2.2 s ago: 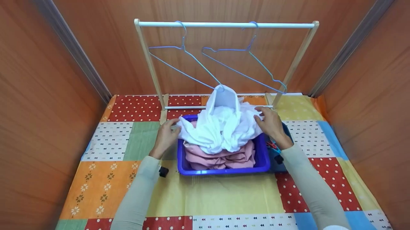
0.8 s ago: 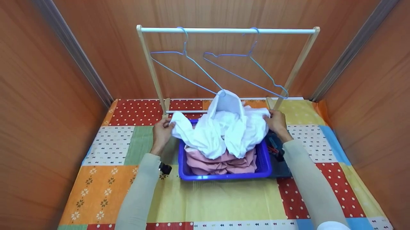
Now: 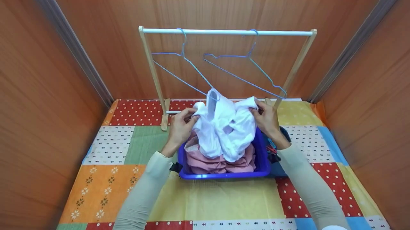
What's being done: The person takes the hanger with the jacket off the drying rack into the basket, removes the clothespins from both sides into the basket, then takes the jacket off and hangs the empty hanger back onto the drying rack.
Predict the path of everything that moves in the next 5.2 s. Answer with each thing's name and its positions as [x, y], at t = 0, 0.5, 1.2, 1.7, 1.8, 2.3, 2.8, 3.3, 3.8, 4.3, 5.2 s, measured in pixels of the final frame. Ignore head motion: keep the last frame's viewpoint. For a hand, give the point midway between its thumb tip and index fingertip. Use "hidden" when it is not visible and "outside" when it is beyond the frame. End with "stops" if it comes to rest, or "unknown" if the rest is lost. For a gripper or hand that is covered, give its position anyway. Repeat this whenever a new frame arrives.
white jacket: [225, 126] [224, 130] [221, 132] [222, 135] [222, 135] [222, 134] [221, 135] [221, 135] [220, 135] [220, 134] [226, 138]
left hand: [196, 115] [216, 136] [220, 168] [198, 147] [193, 142] [177, 130] [174, 129] [177, 131] [174, 130] [181, 118] [213, 142]
right hand: [248, 105] [235, 132] [224, 162] [235, 147] [238, 140] [248, 122] [250, 113] [246, 114] [249, 117] [248, 108] [232, 142]

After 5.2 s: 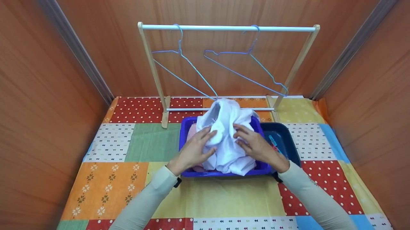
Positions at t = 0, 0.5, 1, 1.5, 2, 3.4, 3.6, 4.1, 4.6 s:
left hand: [213, 140] [218, 157] [213, 159] [209, 165] [212, 159] [217, 142] [216, 145] [216, 154] [216, 156]
right hand: [232, 140] [226, 161] [228, 159] [234, 161] [236, 155] [220, 155] [219, 157] [220, 162] [220, 161]

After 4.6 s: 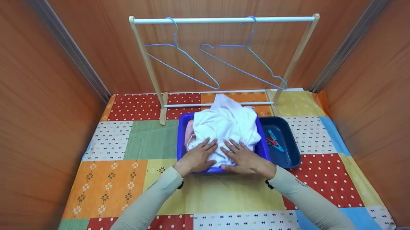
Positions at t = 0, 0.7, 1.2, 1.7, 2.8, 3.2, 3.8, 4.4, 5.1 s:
left hand: [214, 152] [209, 135] [201, 117] [204, 111] [204, 112] [206, 110] [201, 114] [193, 127] [196, 138]
right hand: [218, 157] [231, 132] [240, 112] [236, 107] [235, 107] [239, 101] [243, 103] [247, 120] [240, 135]

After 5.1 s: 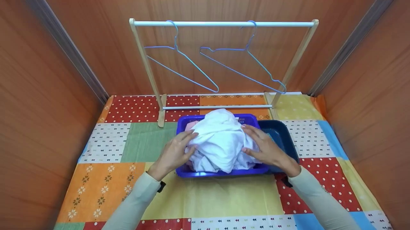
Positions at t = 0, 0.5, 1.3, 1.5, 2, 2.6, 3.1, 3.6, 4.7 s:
left hand: [195, 141] [215, 158] [221, 166] [221, 166] [220, 166] [219, 167] [218, 161] [213, 151] [210, 111]
right hand: [239, 139] [228, 151] [226, 151] unknown

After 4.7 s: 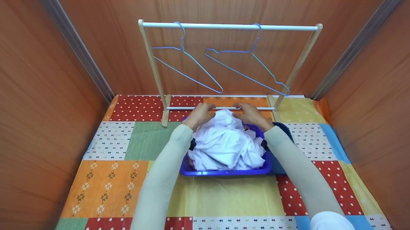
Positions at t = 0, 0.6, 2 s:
left hand: [214, 111] [215, 112] [218, 122]
right hand: [229, 110] [227, 112] [228, 123]

